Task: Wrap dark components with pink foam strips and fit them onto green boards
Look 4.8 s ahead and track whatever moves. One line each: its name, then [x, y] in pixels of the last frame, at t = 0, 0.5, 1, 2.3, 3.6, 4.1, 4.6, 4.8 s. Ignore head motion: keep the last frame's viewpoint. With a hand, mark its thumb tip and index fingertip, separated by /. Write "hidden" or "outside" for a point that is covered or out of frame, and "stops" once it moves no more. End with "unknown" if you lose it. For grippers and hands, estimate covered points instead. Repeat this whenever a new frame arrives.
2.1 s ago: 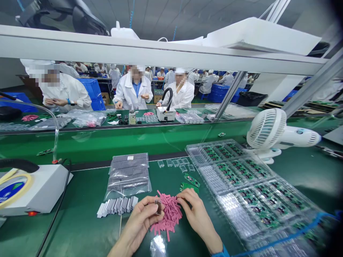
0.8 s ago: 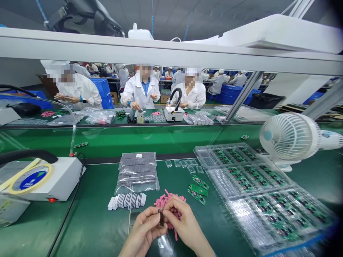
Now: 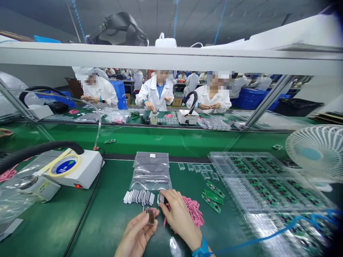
dark display panel in clear frame: [151, 216] [153, 217] [154, 217] [166, 240] [159, 223] [159, 224] [162, 229] [167, 229]
pink foam strip: [150, 210] [152, 210] [154, 210] [165, 231] [158, 215] [158, 217] [162, 220] [166, 220]
white tabbed backing plate: [161, 198] [163, 201] [168, 199] [174, 239] [168, 222] [167, 223] [174, 227] [182, 222]
left hand: [151, 214]/[154, 209] [154, 213]/[156, 211] [153, 214]/[159, 213] [163, 231]/[170, 234] [155, 219]/[167, 220] [153, 221]/[169, 220] [158, 224]/[179, 224] [163, 224]/[176, 226]
right hand: [164, 203]/[159, 192] [166, 206]/[161, 200] [169, 204]/[166, 194] [186, 230]/[186, 237] unknown

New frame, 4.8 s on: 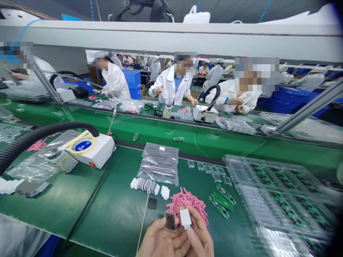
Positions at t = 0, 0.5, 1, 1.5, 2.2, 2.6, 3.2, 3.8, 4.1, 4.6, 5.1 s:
dark display panel in clear frame: [170, 221] [170, 225] [170, 223] [177, 212] hidden hidden hidden hidden [178, 192] [184, 199] [184, 203]
white tabbed backing plate: [185, 218] [174, 224] [174, 222] [181, 213] [180, 185] hidden hidden hidden hidden hidden hidden
green circuit board: [222, 201] [222, 201] [222, 201] [222, 201] [218, 191] [182, 195] [185, 198] [185, 190] [184, 190] [192, 196] [196, 202]
left hand: [166, 216]/[180, 221] [171, 220]/[171, 213] [174, 220]/[174, 215] [180, 209]/[179, 202] [179, 184]/[180, 176] [180, 188]/[181, 178] [182, 194]/[182, 183] [182, 189]/[177, 177] [184, 195]/[182, 189] [186, 201]/[186, 200] [185, 207]/[185, 205]
right hand: [189, 227]/[186, 206] [180, 233]/[174, 225] [185, 236]/[176, 229] [193, 223]/[186, 216] [223, 195]/[216, 193] [189, 197]/[184, 205] [191, 198]/[187, 210] [186, 196]/[181, 195] [185, 200]/[184, 190] [190, 205]/[188, 203] [193, 209]/[191, 209]

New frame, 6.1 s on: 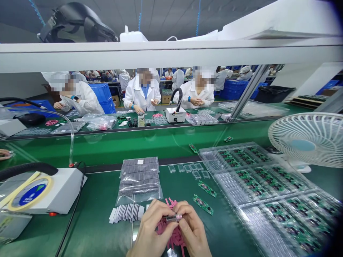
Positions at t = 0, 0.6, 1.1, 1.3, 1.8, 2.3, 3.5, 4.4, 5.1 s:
green circuit board: [173, 216] [147, 138] [140, 138] [139, 144] stops
dark glass display panel: hidden hidden hidden hidden [136, 232] hidden [134, 230] [158, 233] [159, 237]
left hand: [174, 218]/[175, 215] [144, 146]/[143, 146] [139, 143]/[138, 143] [136, 150]/[137, 149] [138, 220]/[139, 222] [137, 237]/[140, 229] [131, 225]/[131, 229] [159, 239]/[162, 221] [158, 241]/[162, 223]
right hand: [180, 217]/[177, 218] [183, 198]/[180, 192] [181, 199]/[178, 199] [180, 201]/[177, 200] [176, 203]/[173, 203] [176, 203]/[173, 204] [174, 208]/[171, 207] [163, 239]/[160, 246] [164, 240]/[162, 249]

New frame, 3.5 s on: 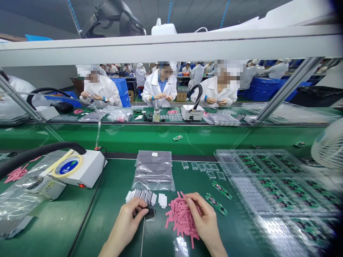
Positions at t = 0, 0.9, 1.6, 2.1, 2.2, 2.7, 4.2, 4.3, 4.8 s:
dark glass display panel: [150, 212] [172, 219] [174, 223] [175, 236] [169, 234] [171, 242] outside [187, 255] [188, 256]
left hand: [146, 207]/[146, 211] [173, 224]/[176, 209] [172, 226]/[177, 212] [172, 240]/[174, 225] [169, 240]/[168, 225] [172, 250]/[165, 226] [178, 247]/[174, 253] [178, 245]/[174, 252] [181, 248]/[181, 250]
right hand: [189, 200]/[185, 200] [177, 225]/[174, 230] [177, 226]/[175, 234] [188, 234]/[186, 240] [194, 237]/[190, 242] outside/[181, 250] outside/[178, 245] outside/[180, 244] outside/[183, 245]

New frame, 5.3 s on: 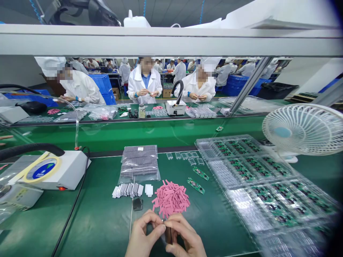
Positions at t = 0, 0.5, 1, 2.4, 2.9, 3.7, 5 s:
dark glass display panel: [168, 234] [168, 230] [184, 214] [172, 206] [160, 212] [149, 217] hidden
clear plastic frame: [169, 156] [169, 156] [169, 156] [159, 204] [156, 210] [148, 218] hidden
white tabbed backing plate: [150, 190] [150, 190] [150, 190] [150, 190] [150, 190] [149, 190] [160, 224]
left hand: [164, 224]/[161, 228] [162, 222]/[161, 230] [162, 216]/[160, 214] [157, 199]/[160, 191] [156, 209]/[159, 203] [148, 211]/[151, 207] unknown
right hand: [167, 247]/[164, 225] [166, 238]/[163, 222] [180, 218]/[179, 208] [170, 212]/[168, 201] [159, 219]/[153, 204] [151, 194]/[147, 188] [170, 227]/[168, 233]

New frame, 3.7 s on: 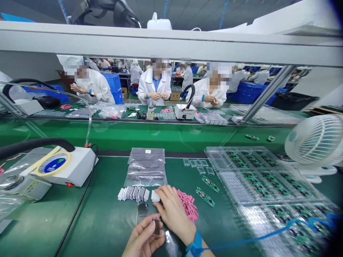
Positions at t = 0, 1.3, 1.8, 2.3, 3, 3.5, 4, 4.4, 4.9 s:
dark glass display panel: [156, 227] hidden hidden hidden [167, 229] [169, 233] [163, 217] [166, 218] [167, 222]
clear plastic frame: [156, 228] hidden hidden hidden [167, 231] [169, 235] [163, 218] [166, 219] hidden
white tabbed backing plate: [156, 196] [168, 236] hidden hidden hidden hidden [173, 216] [184, 211] [170, 219]
pink foam strip: hidden hidden hidden hidden [169, 220] [169, 223] [163, 209] [165, 209] hidden
right hand: [158, 202]/[154, 194] [180, 242]/[177, 249] [186, 243]/[185, 242] [197, 213]/[195, 217] [176, 221]/[175, 228] [172, 222]/[173, 227] [177, 222]/[174, 204] [181, 218]/[180, 200] [175, 227]/[172, 222]

